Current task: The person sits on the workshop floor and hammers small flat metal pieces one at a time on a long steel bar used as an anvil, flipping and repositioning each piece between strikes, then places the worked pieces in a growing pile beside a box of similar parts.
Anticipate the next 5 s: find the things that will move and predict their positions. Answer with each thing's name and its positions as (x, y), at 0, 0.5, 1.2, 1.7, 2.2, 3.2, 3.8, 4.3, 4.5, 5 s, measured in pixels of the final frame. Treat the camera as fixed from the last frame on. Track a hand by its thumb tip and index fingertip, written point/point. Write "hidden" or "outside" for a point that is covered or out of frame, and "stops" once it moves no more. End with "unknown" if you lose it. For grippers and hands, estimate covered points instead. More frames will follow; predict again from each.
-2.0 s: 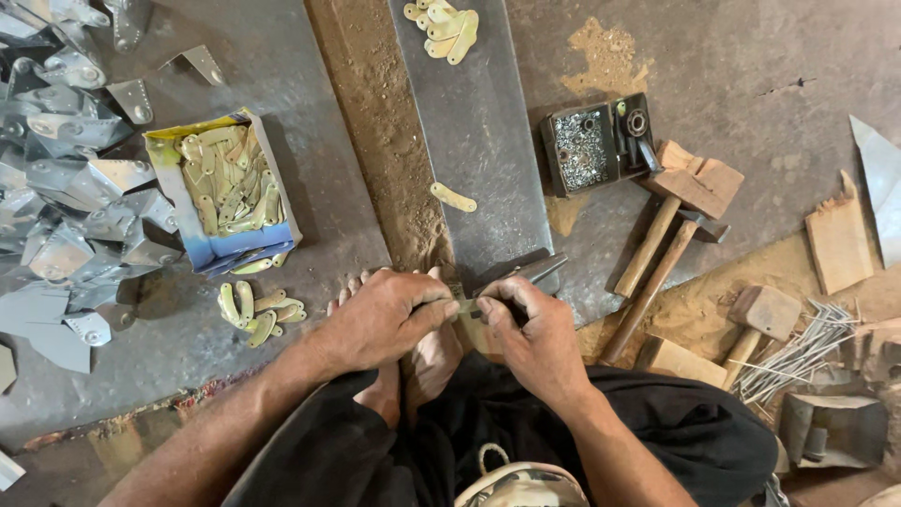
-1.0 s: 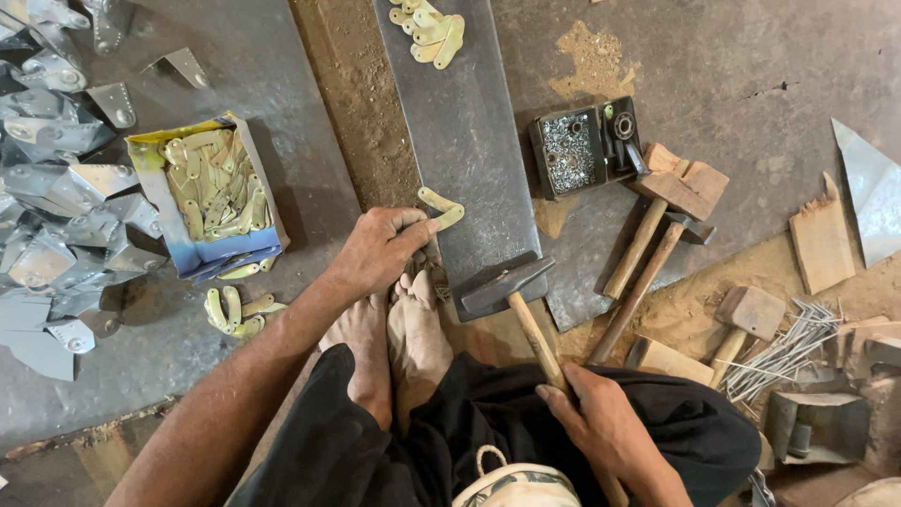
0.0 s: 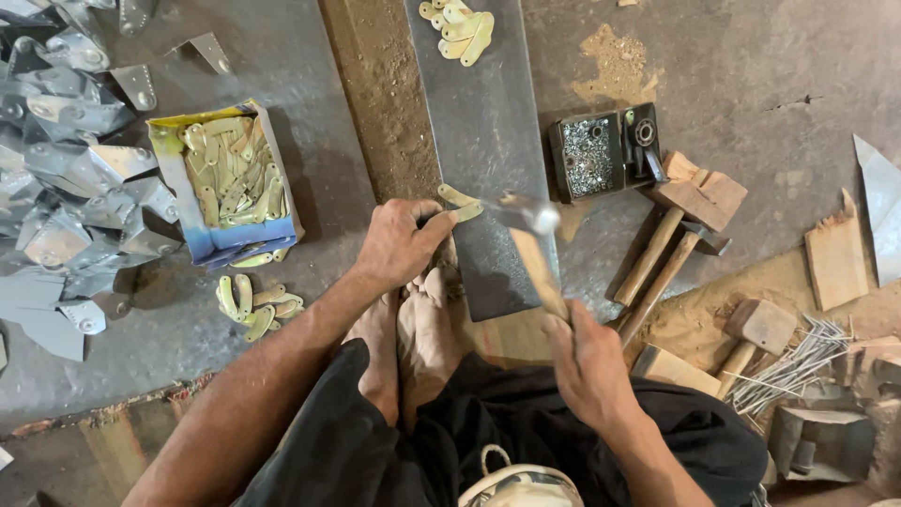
steel hammer with wooden handle: (546, 282) (631, 307) (560, 252) (573, 282) (555, 250) (553, 241) (547, 302) stops
flat brass link: (455, 196) (455, 196) (455, 196) (455, 196) (455, 196) (455, 196) (480, 35) hidden hidden hidden
flat brass link: (466, 213) (467, 214) (468, 215) (465, 212) (461, 208) (453, 202) (463, 63) stops
left hand: (451, 214)/(445, 223) (451, 216)/(437, 233) (440, 213)/(440, 221) (444, 211)/(433, 227) (442, 212)/(439, 217) (431, 194)/(426, 207) (436, 80)/(401, 111) (277, 274)/(260, 261) (274, 292)/(274, 281) (270, 263)/(259, 269)
right hand: (550, 318)/(554, 317) (593, 323)/(601, 315) (580, 288)/(607, 279) (549, 293)/(563, 292) (578, 274)/(603, 263) (544, 279)/(550, 292) (583, 191)/(587, 182) (582, 177)/(603, 172) (582, 186)/(594, 178) (598, 169)/(604, 162)

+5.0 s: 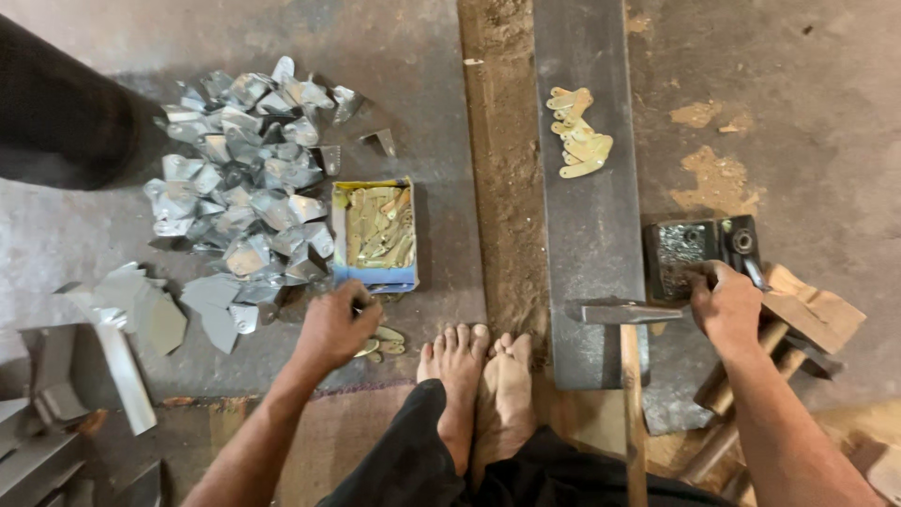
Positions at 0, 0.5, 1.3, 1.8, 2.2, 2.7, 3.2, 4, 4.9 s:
steel hammer with wooden handle: (632, 386) (632, 386) (632, 386) (638, 387) (639, 360) (644, 383) (647, 403) stops
flat brass link: (362, 306) (500, 283) (554, 273) (556, 274) (553, 277) (567, 271) (560, 264) stops
flat brass link: hidden hidden hidden hidden hidden hidden (375, 335) (510, 335) (551, 274)
left hand: (376, 305)/(365, 308) (494, 268)/(498, 264) (538, 263)/(534, 260) (539, 261)/(531, 261) (536, 267)/(530, 266) (555, 258)/(531, 241) (371, 336)/(367, 318) (510, 315)/(507, 308) (537, 270)/(536, 269)
right hand: (690, 273)/(697, 267) (635, 277)/(634, 261) (625, 400)/(646, 393) (625, 439)/(644, 429) (648, 413)/(644, 411) (653, 446)/(664, 441) (648, 458)/(660, 461) (645, 461)/(655, 453) (643, 459)/(652, 459)

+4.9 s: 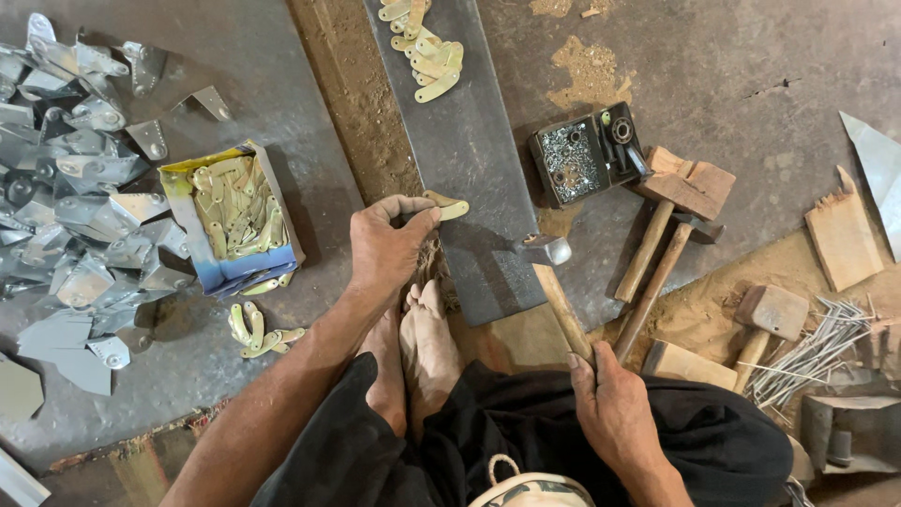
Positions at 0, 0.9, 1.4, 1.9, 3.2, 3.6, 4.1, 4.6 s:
steel hammer with wooden handle: (563, 313) (567, 209) (541, 266) (545, 210) (521, 233) (525, 304) stops
flat brass link: (441, 199) (441, 199) (441, 199) (441, 199) (441, 199) (380, 15) hidden hidden
flat brass link: (452, 211) (454, 215) (452, 214) (450, 213) (447, 218) (387, 45) hidden hidden
bunch of riveted brass links: (404, 11) (404, 11) (404, 11) (404, 11) (404, 11) (404, 11) outside outside
left hand: (436, 210)/(436, 209) (438, 214)/(422, 221) (438, 216)/(422, 224) (436, 215)/(420, 221) (431, 220)/(416, 224) (360, 54)/(355, 50) (408, 33)/(370, 8) outside
right hand: (575, 361)/(584, 358) (573, 255)/(574, 272) (555, 284)/(581, 281) (553, 245)/(555, 258) (560, 269)/(583, 272) (598, 311)/(582, 320) (595, 287)/(587, 300) (581, 286)/(574, 301)

